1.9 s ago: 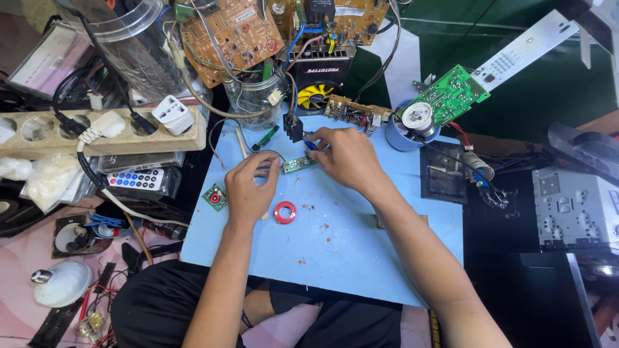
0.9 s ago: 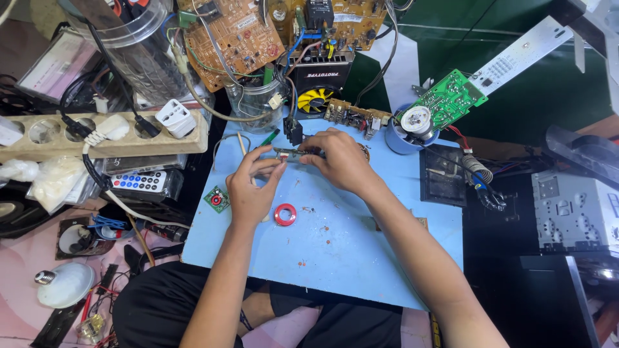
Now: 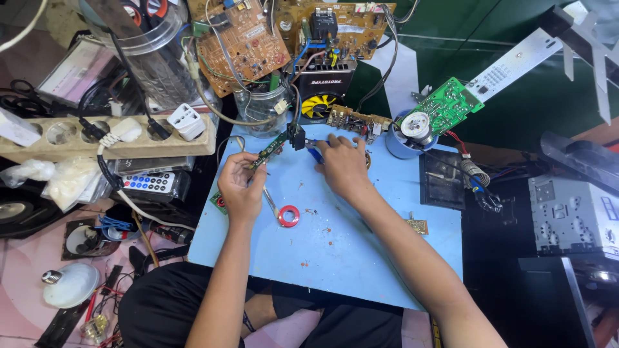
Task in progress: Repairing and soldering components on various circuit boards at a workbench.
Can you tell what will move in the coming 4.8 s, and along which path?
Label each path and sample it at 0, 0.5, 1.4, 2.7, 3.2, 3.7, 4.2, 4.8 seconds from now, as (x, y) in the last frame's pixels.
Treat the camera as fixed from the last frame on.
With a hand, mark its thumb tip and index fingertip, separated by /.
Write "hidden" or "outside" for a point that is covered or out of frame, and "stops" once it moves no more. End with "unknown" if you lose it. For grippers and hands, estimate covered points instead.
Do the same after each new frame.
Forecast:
narrow green circuit board: (271, 149) (249, 135) (234, 155) (258, 152) (266, 155) (276, 158) (267, 155) (263, 143)
blue-handled cutters: (315, 152) (297, 176) (286, 175) (307, 159) (320, 175) (310, 171) (300, 162) (300, 162)
large green and black circuit board: hidden hidden hidden (295, 234) (317, 235) (317, 235) (316, 237) (320, 234)
left hand: (263, 164)/(256, 159) (256, 158)/(236, 152) (251, 175)/(240, 151) (270, 170)/(265, 149) (277, 169)/(271, 150) (292, 179)/(278, 152) (283, 170)/(268, 150) (275, 164)/(257, 146)
right hand: (321, 169)/(319, 146) (305, 169)/(308, 145) (283, 195)/(296, 171) (300, 172)/(289, 152) (313, 192)/(313, 167) (304, 184)/(306, 161) (319, 213)/(303, 191) (326, 201)/(319, 189)

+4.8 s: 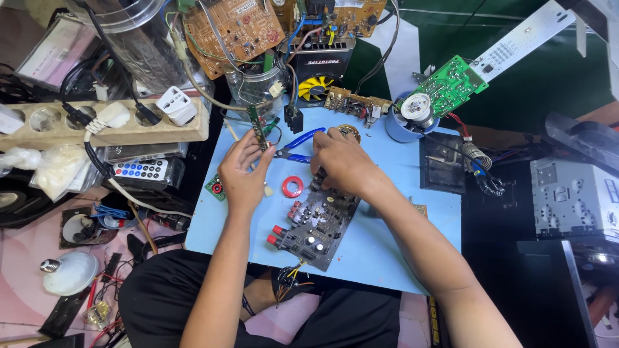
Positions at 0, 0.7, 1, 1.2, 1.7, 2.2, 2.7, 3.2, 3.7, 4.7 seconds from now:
narrow green circuit board: (257, 129) (264, 139) stops
large green and black circuit board: (319, 221) (319, 202) (330, 208) (333, 196) (330, 160) (318, 142) (310, 134) (315, 146) (318, 154) (322, 165)
left hand: (272, 151)/(252, 132) (273, 149)/(256, 134) (258, 143)/(249, 134) (253, 144)/(247, 135) (259, 181)/(273, 139) (265, 163)/(257, 140) (247, 148)/(250, 138) (251, 147)/(252, 142) (256, 153)/(256, 147) (270, 157)/(266, 155)
right hand: (324, 187)/(318, 175) (335, 178)/(332, 160) (336, 175)/(335, 161) (347, 163)/(346, 146) (360, 142)/(357, 139) (350, 148)/(346, 156) (364, 95)/(350, 111) (351, 124)/(344, 125) (341, 139)/(339, 132) (327, 145)/(332, 137)

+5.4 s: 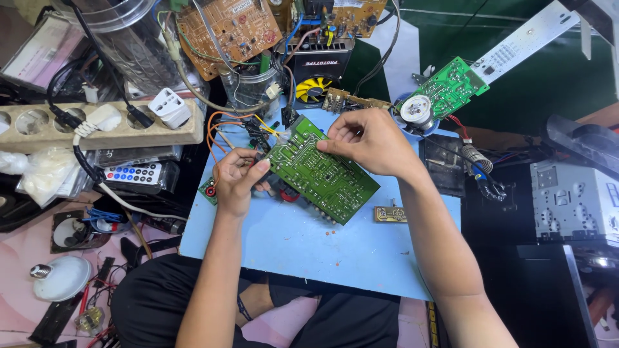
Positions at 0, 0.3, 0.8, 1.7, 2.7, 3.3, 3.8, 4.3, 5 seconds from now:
large green and black circuit board: (322, 170) (326, 170) (329, 183) (342, 190) (329, 230) (329, 203) (333, 203) (340, 198) (341, 197)
left hand: (265, 161)/(263, 158) (267, 164)/(265, 158) (268, 168)/(267, 165) (252, 165)/(282, 160) (277, 159)/(270, 159) (259, 154)/(263, 159) (286, 161)/(280, 155) (287, 162)/(282, 155) (286, 173)/(278, 153)
right hand: (322, 149)/(329, 143) (325, 147)/(331, 143) (325, 147)/(322, 144) (332, 140)/(330, 146) (390, 207)/(387, 205) (375, 221)/(376, 214) (381, 218)/(381, 212) (386, 208)/(386, 203) (385, 207)/(383, 205)

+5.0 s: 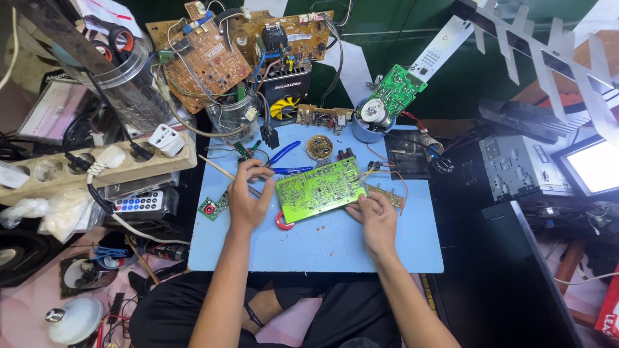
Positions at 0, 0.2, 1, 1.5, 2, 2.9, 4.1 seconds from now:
small brown potentiometer board: (387, 197) (387, 197) (388, 199) (350, 194) (313, 181) hidden (285, 133)
red solder spool: (283, 221) (283, 221) (283, 221) (275, 224) (273, 218) (249, 159) (263, 162)
left hand: (272, 179)/(263, 164) (280, 182)/(275, 170) (271, 176)/(265, 168) (289, 231)/(272, 199) (283, 238)/(277, 203) (245, 162)/(242, 165) (266, 173)/(261, 155)
right hand: (362, 197)/(361, 195) (355, 197)/(355, 199) (390, 209)/(390, 193) (345, 204)/(349, 185) (313, 187)/(309, 171) (282, 152)/(281, 145) (287, 155)/(284, 155)

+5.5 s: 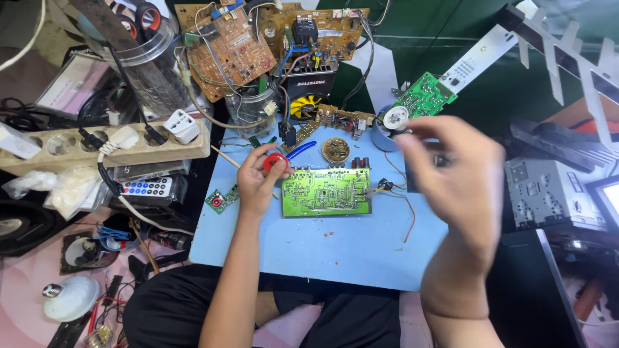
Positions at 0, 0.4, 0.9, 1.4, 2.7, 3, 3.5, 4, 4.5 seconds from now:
red solder spool: (276, 163) (270, 169) (268, 168) (269, 167) (261, 156) (264, 153) (262, 151) (261, 152) (255, 155)
blue soldering iron: (459, 171) (459, 171) (458, 173) (462, 170) (470, 174) (466, 179) (466, 193) (477, 182) (483, 173)
left hand: (285, 162)/(277, 145) (282, 163)/(278, 158) (283, 163)/(277, 157) (282, 162)/(276, 157) (263, 156)/(260, 148) (262, 154)/(260, 140) (260, 152)/(257, 139) (258, 154)/(256, 140) (246, 151)/(257, 144)
right hand: (401, 137)/(404, 128) (517, 206)/(523, 166) (447, 174)/(462, 170) (453, 165)/(463, 169) (458, 170)/(465, 170) (451, 172)/(461, 173) (458, 188)/(460, 191) (472, 175)/(478, 177) (475, 171)/(478, 170)

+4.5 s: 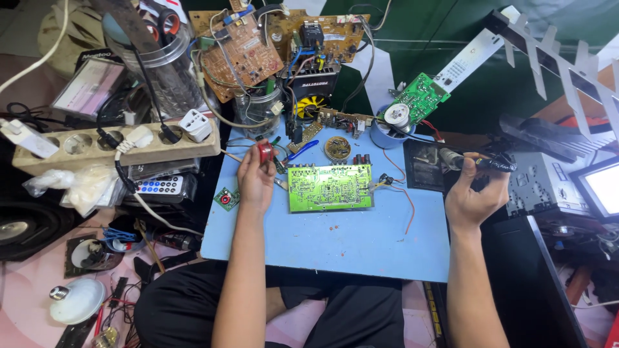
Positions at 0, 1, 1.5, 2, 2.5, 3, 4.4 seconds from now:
red solder spool: (264, 152) (266, 152) (271, 154) (266, 152) (271, 149) (275, 136) (262, 143)
blue soldering iron: (479, 162) (439, 126) (394, 118) (385, 107) (377, 98) (370, 101) (368, 103)
left hand: (256, 149)/(266, 142) (253, 147)/(259, 138) (263, 150)/(264, 144) (267, 151)/(265, 144) (268, 149)/(269, 137) (281, 139)/(277, 128) (263, 143)/(264, 136)
right hand: (472, 160)/(474, 159) (422, 113)/(440, 117) (403, 110)/(400, 110) (376, 108)/(380, 101) (367, 100)/(373, 93) (362, 108)/(364, 99) (361, 109)/(366, 103)

